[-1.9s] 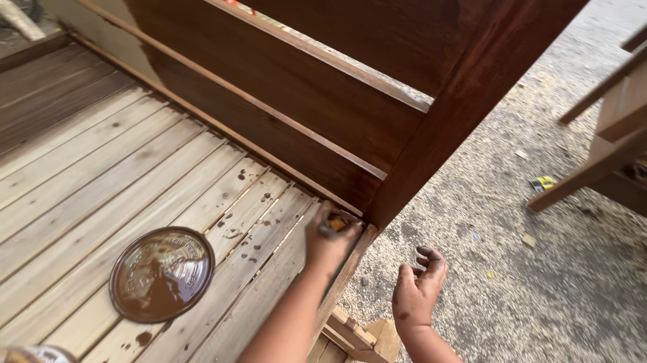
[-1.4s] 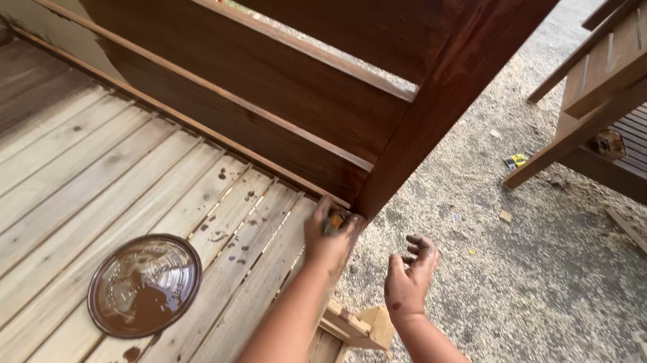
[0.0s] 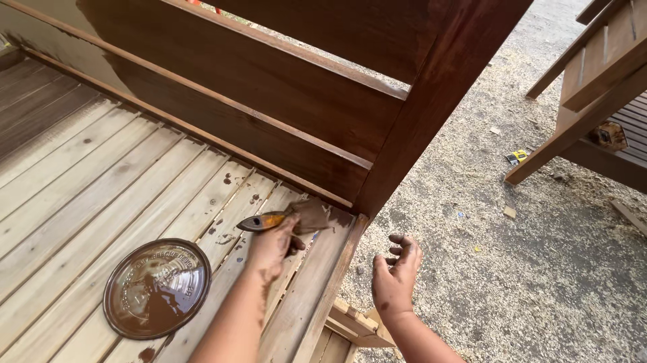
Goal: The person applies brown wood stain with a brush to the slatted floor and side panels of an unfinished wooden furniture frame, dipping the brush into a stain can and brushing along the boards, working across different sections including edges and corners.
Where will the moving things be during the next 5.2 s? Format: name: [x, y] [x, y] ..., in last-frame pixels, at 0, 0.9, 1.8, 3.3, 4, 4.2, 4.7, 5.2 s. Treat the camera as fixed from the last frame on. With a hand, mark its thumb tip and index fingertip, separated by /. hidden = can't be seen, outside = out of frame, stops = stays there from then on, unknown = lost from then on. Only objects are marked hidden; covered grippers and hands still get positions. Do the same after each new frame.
paintbrush with orange handle: [283, 219] [335, 241] [328, 220] [344, 217] [331, 219] [267, 231] [132, 289] [170, 312]
left hand: [298, 209]/[301, 212] [353, 235]/[355, 229] [348, 212]/[337, 204] [354, 210]/[342, 198] [346, 214]/[338, 208] [288, 224]/[263, 206] [144, 287]/[127, 265] [180, 313]/[174, 302]
right hand: [378, 257]/[389, 239] [389, 263]/[401, 242] [395, 257]/[408, 237] [391, 250]/[402, 229] [380, 243]/[389, 223] [353, 239]/[365, 216] [199, 335]/[228, 250] [194, 321]/[231, 255]

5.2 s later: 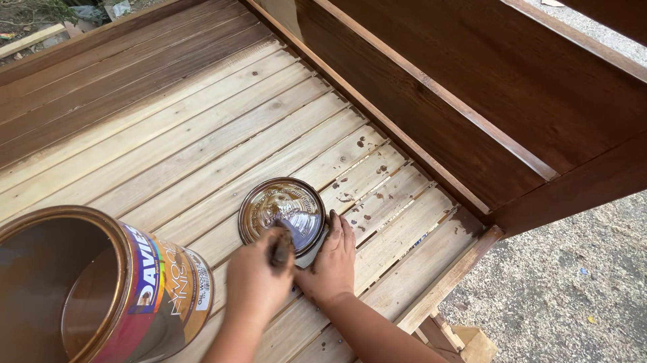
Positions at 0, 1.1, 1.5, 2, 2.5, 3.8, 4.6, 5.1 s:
paintbrush with orange handle: [282, 245] [284, 256] [281, 259] [295, 225] [251, 239] [197, 109] [253, 47] [122, 92]
left hand: [290, 250]/[286, 238] [282, 266]/[299, 246] [279, 270]/[296, 240] [291, 242]/[302, 208] [267, 235]/[257, 208] [202, 96]/[201, 101] [258, 47]/[250, 46] [142, 105]/[127, 103]
right hand: [291, 260]/[339, 216] [288, 265]/[339, 215] [291, 265]/[340, 215] [291, 261]/[341, 211] [296, 259]/[342, 202] [306, 148]/[317, 119] [310, 169]/[323, 138] [304, 155]/[318, 129]

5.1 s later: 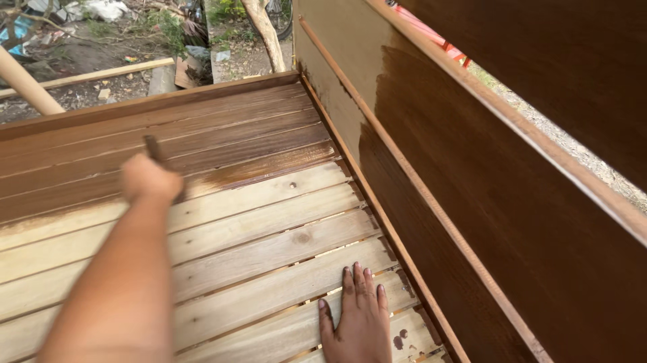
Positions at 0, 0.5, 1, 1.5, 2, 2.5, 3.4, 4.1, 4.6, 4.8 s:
paintbrush with orange handle: [159, 161] [316, 139] [193, 166] [232, 154] [308, 141] [309, 139] [253, 159] [324, 134] [172, 173] [199, 168]
left hand: [174, 178]/[160, 172] [325, 143]/[320, 141] [210, 158]/[205, 159] [250, 152]/[229, 144] [317, 148]/[308, 143] [320, 147]/[312, 142] [271, 161]/[252, 155] [319, 146]/[316, 143] [190, 170]/[166, 166] [218, 162]/[201, 160]
right hand: [323, 300]/[352, 265] [325, 308]/[354, 270] [321, 311]/[353, 273] [323, 312]/[356, 276] [322, 314]/[354, 276] [320, 316]/[355, 278] [325, 305]/[356, 270] [324, 315]/[355, 274] [321, 305]/[354, 267] [322, 309]/[355, 271]

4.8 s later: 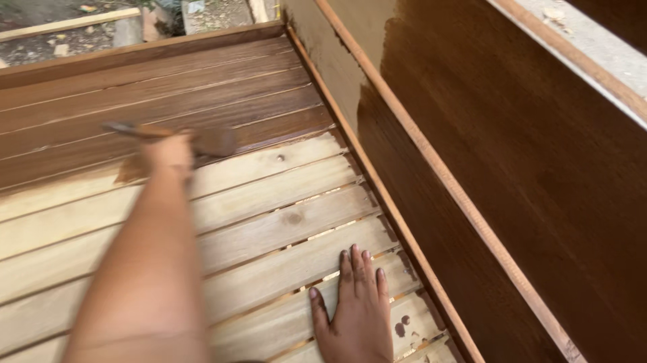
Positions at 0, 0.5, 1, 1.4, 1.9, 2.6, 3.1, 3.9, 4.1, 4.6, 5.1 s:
paintbrush with orange handle: [172, 136] [261, 115] [213, 129] [282, 114] [129, 118] outside outside outside outside outside [122, 195]
left hand: [194, 130]/[173, 127] [271, 117]/[262, 111] [230, 128]/[218, 123] [290, 111]/[280, 106] [142, 136]/[133, 124] unknown
right hand: [315, 289]/[350, 249] [319, 291]/[353, 251] [315, 292]/[350, 252] [319, 290]/[353, 249] [315, 277]/[349, 240] outside/[165, 356] outside outside/[18, 354] outside/[54, 339] [290, 309]/[333, 297] [311, 274]/[335, 237]

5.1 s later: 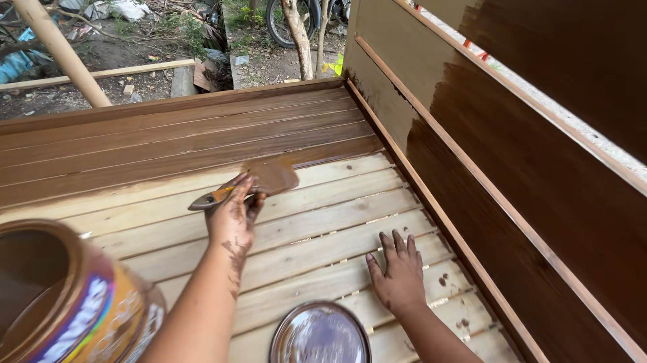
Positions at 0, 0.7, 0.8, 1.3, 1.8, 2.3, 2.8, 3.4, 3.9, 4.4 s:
paintbrush with orange handle: [246, 186] [339, 158] [335, 156] [262, 174] [324, 165] [268, 186] [357, 159] [367, 156] [308, 165] [368, 147]
left hand: [250, 181]/[245, 174] [348, 156]/[336, 155] [345, 157]/[335, 155] [274, 171]/[264, 161] [333, 162]/[325, 156] [272, 179]/[268, 173] [357, 155]/[351, 153] [369, 155]/[366, 153] [314, 167]/[313, 162] [372, 155]/[374, 147]

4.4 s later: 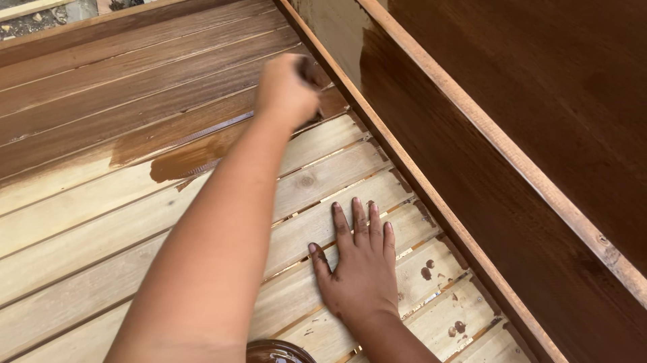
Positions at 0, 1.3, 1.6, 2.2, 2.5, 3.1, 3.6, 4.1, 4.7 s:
paintbrush with orange handle: [308, 81] [265, 97] [222, 111] [289, 90] [277, 98] [187, 134] [262, 115] [154, 157] [270, 114]
left hand: [316, 92]/[317, 79] [266, 102]/[256, 97] [234, 106]/[232, 103] [293, 85]/[286, 80] [283, 94]/[273, 92] [198, 126]/[196, 122] [269, 116]/[266, 108] [167, 157]/[163, 147] [280, 112]/[268, 109]

